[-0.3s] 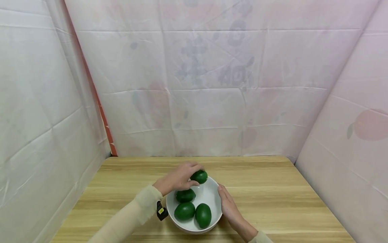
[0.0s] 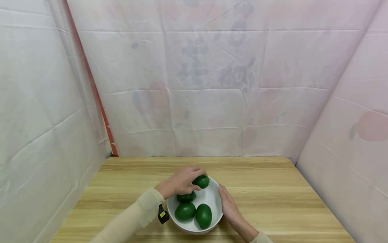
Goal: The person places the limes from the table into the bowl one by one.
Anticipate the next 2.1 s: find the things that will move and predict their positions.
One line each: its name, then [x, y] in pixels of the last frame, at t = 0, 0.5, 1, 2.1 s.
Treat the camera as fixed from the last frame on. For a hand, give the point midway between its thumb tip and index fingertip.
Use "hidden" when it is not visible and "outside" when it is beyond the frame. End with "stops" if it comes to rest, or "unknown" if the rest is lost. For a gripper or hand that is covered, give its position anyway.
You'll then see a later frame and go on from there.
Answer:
green lime: [201, 181] [202, 187] [203, 191] [205, 196]
left hand: [210, 185] [212, 191] [213, 196] [213, 200]

